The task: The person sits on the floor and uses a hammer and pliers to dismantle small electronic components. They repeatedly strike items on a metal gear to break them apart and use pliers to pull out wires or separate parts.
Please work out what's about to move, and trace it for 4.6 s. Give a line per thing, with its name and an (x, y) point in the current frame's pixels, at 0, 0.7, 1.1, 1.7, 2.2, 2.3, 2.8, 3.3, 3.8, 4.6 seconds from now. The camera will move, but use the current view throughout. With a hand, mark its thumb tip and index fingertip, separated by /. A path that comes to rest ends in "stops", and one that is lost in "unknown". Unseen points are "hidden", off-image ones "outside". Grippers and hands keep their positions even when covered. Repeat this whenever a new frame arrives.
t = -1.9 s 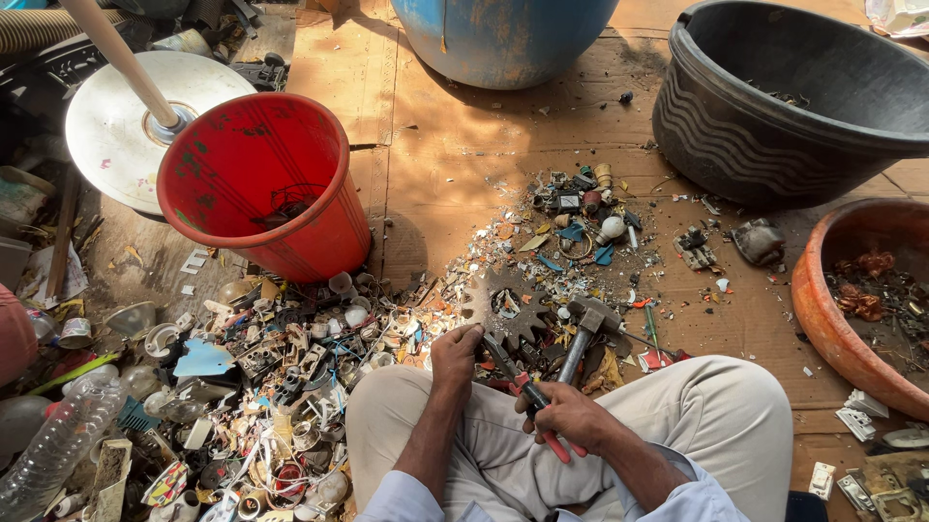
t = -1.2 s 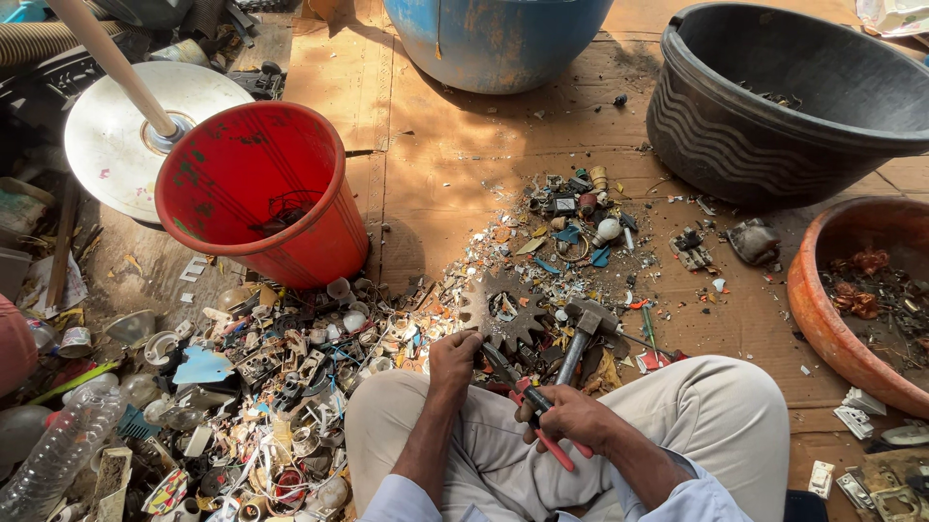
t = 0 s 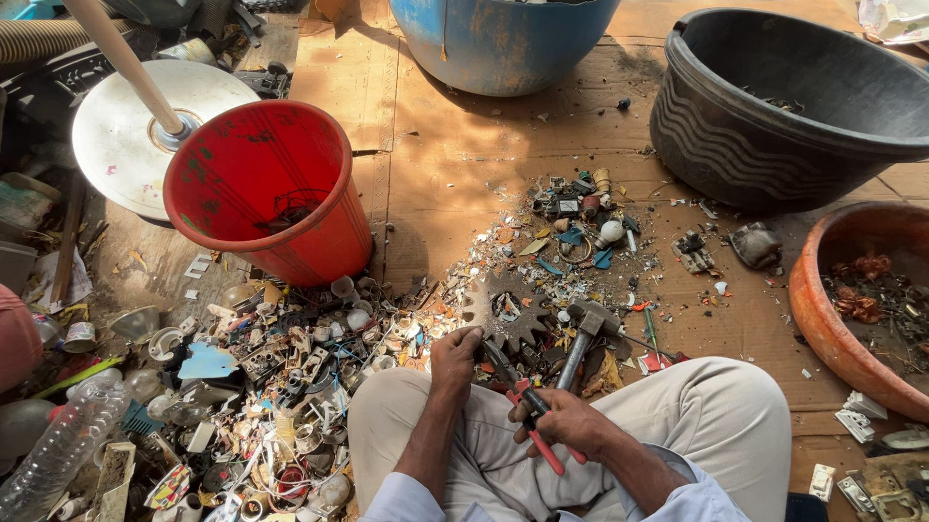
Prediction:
small electrical switch component: (478, 339) (481, 343) (481, 340) (480, 341) (479, 341) (479, 342) (480, 340) (482, 340) (482, 342) (460, 346)
left hand: (478, 332)/(483, 332) (484, 336)/(490, 339) (481, 336)/(487, 336) (482, 334)/(487, 334) (481, 334)/(486, 336) (481, 334)/(485, 335) (481, 333)/(488, 338) (484, 337)/(489, 340) (484, 339)/(487, 340) (453, 324)/(456, 318)
right hand: (538, 429)/(518, 418) (540, 427)/(527, 419) (533, 428)/(534, 426) (536, 428)/(517, 417) (541, 429)/(517, 419) (540, 428)/(518, 418) (540, 430)/(521, 418) (540, 432)/(526, 421) (537, 422)/(536, 422) (539, 404)/(539, 391)

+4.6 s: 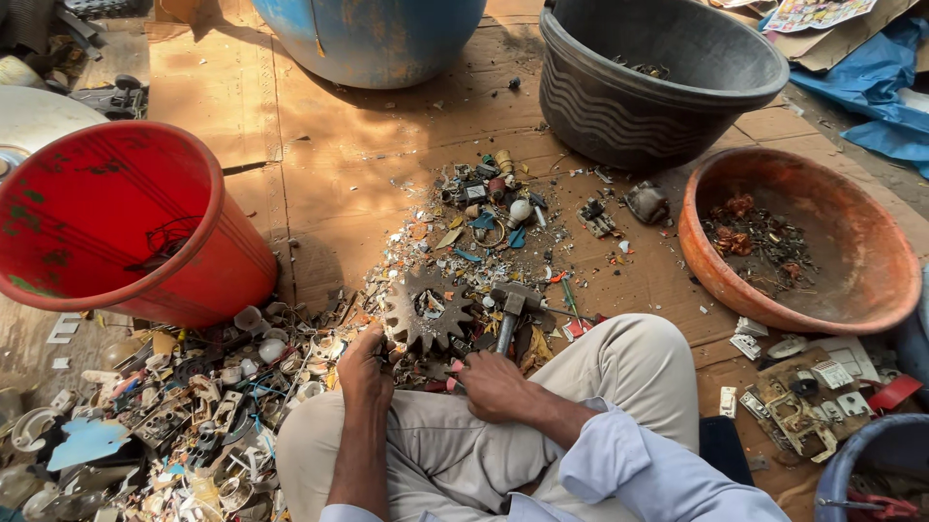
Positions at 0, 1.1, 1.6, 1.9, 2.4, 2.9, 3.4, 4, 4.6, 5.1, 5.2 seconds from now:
red-handled pliers: (447, 377) (468, 384) stops
small green screwdriver: (569, 297) (569, 297) (567, 269) (566, 244) (498, 348) (480, 367) (468, 352) (466, 352) (463, 346) (473, 351) (474, 352)
small electrical switch component: (386, 352) (392, 343) (382, 361) (401, 369) (432, 359) (428, 367) (427, 358) (431, 359) (436, 359) stops
left hand: (375, 332)/(379, 325) (383, 327)/(383, 316) (379, 342)/(378, 326) (394, 351)/(395, 338) (410, 350)/(406, 339) (414, 347)/(406, 339) (417, 342)/(412, 336) (423, 341)/(417, 337) (433, 343)/(431, 337) stops
right hand: (473, 393)/(472, 381) (519, 355)/(494, 350) (560, 280)/(566, 263) (554, 261)/(555, 239) (483, 346)/(496, 329) (479, 372)/(471, 360) (465, 364)/(464, 350) (463, 366)/(462, 351) (473, 362)/(471, 355) (476, 360)/(481, 357) (474, 361)/(483, 356)

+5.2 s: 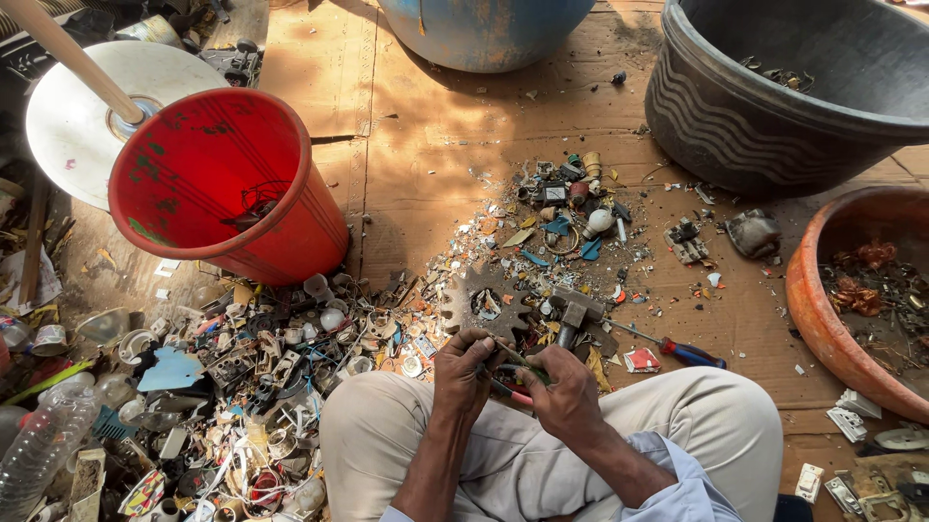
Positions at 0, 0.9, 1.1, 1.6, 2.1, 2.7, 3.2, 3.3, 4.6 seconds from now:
small green screwdriver: (523, 360) (523, 356) (524, 357) (533, 354) stops
small electrical switch component: (489, 357) (489, 353) (491, 354) (504, 352) (513, 355) stops
left hand: (486, 340)/(484, 334) (488, 339)/(487, 332) (486, 339)/(485, 333) (498, 342)/(496, 337) (509, 349)/(509, 338) (513, 350)/(521, 346) stops
right hand: (522, 368)/(533, 363) (523, 369)/(532, 351) (526, 365)/(534, 354) (527, 361)/(532, 347) (522, 352)/(519, 354) stops

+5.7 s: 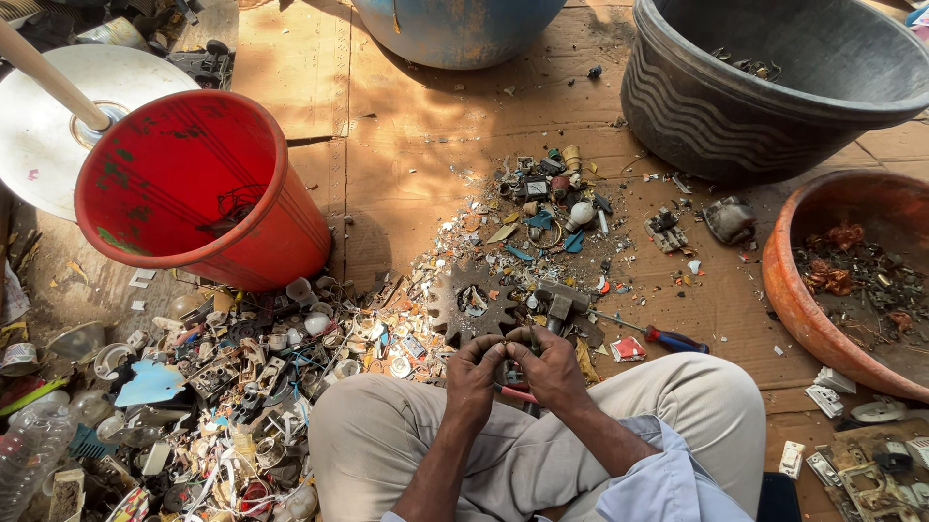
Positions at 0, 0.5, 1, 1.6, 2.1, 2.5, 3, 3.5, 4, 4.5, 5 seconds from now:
small green screwdriver: (527, 342) (508, 353) (509, 359) (510, 359) (510, 359) (517, 358) (516, 354) (523, 345) stops
small electrical switch component: (502, 352) (482, 354) (480, 358) (481, 360) (482, 359) (483, 359) (486, 356) (495, 350) (505, 353) stops
left hand: (500, 346)/(506, 342) (475, 334)/(481, 327) (471, 336)/(476, 326) (475, 338)/(477, 330) (481, 342)/(481, 332) (480, 340)/(480, 330) (479, 339)/(480, 329) (489, 343)/(490, 332) (500, 346)/(504, 336) stops
right hand: (512, 348)/(508, 343) (515, 367)/(505, 351) (511, 370)/(503, 352) (511, 369)/(502, 351) (520, 365)/(513, 374) (516, 361)/(528, 351) (520, 365)/(528, 353) (517, 352)/(522, 330) (511, 350)/(514, 344) stops

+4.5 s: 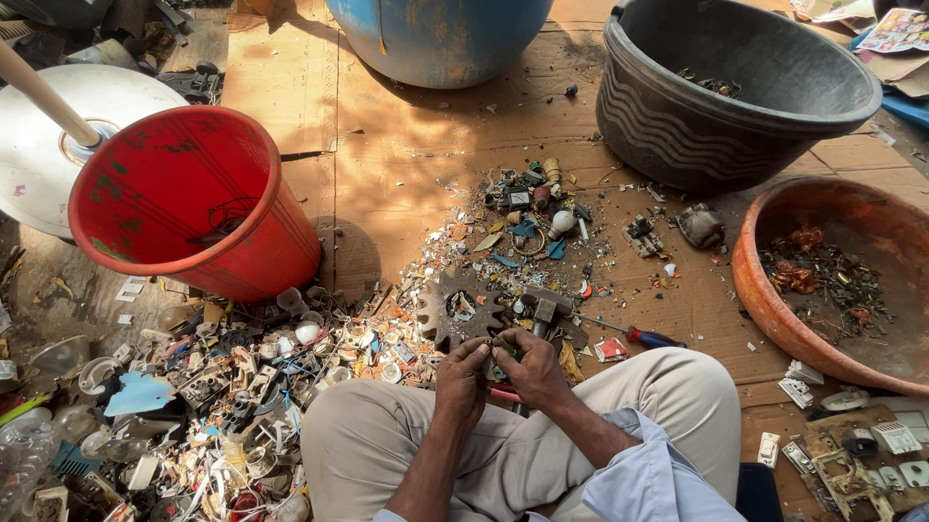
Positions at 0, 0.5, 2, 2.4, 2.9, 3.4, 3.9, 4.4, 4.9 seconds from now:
small green screwdriver: (507, 345) (507, 347) (517, 350) (514, 352) (515, 349) (502, 356) (499, 355) (510, 367) (517, 360)
left hand: (483, 347)/(488, 340) (483, 348)/(488, 341) (457, 340)/(462, 334) (469, 342)/(471, 335) (464, 337)/(480, 333) (460, 333)/(471, 323) (464, 336)/(474, 327) (472, 342)/(482, 333) (476, 341)/(484, 333)
right hand: (495, 348)/(498, 345) (494, 349)/(495, 346) (501, 349)/(500, 336) (501, 351)/(501, 336) (503, 347)/(503, 335) (511, 366)/(502, 359) (503, 364)/(493, 357) (516, 362)/(502, 371) (514, 362)/(524, 356)

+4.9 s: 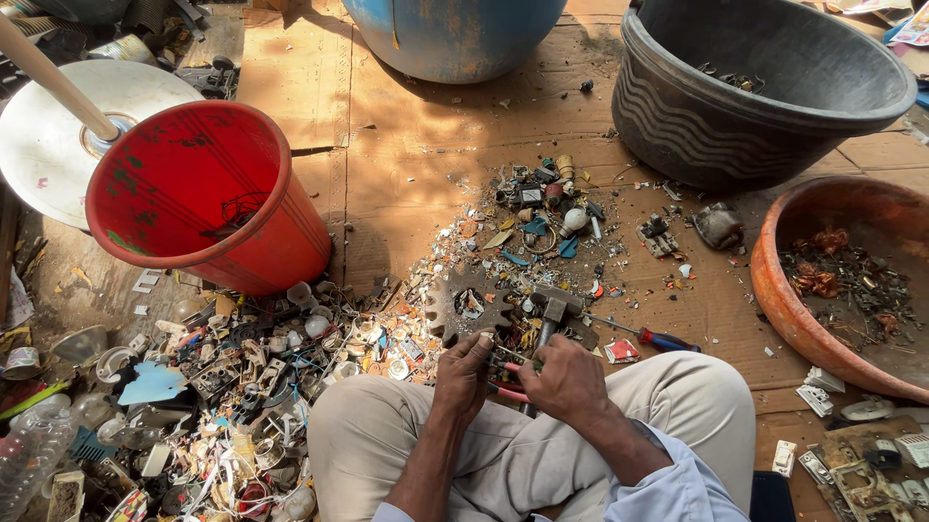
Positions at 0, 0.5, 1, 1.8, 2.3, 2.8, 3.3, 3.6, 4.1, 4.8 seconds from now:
small green screwdriver: (525, 360) (520, 353) (520, 358) (526, 359) (524, 358) (522, 354) (527, 340) (535, 335) (514, 353) (522, 358)
right hand: (522, 362)/(533, 356) (522, 365)/(535, 356) (519, 369)/(530, 348) (517, 368)/(532, 350) (518, 363)/(530, 352) (521, 360)/(531, 352) (510, 344)/(511, 328) (519, 338)/(518, 340) (498, 360)/(501, 349) (512, 361)/(508, 342)

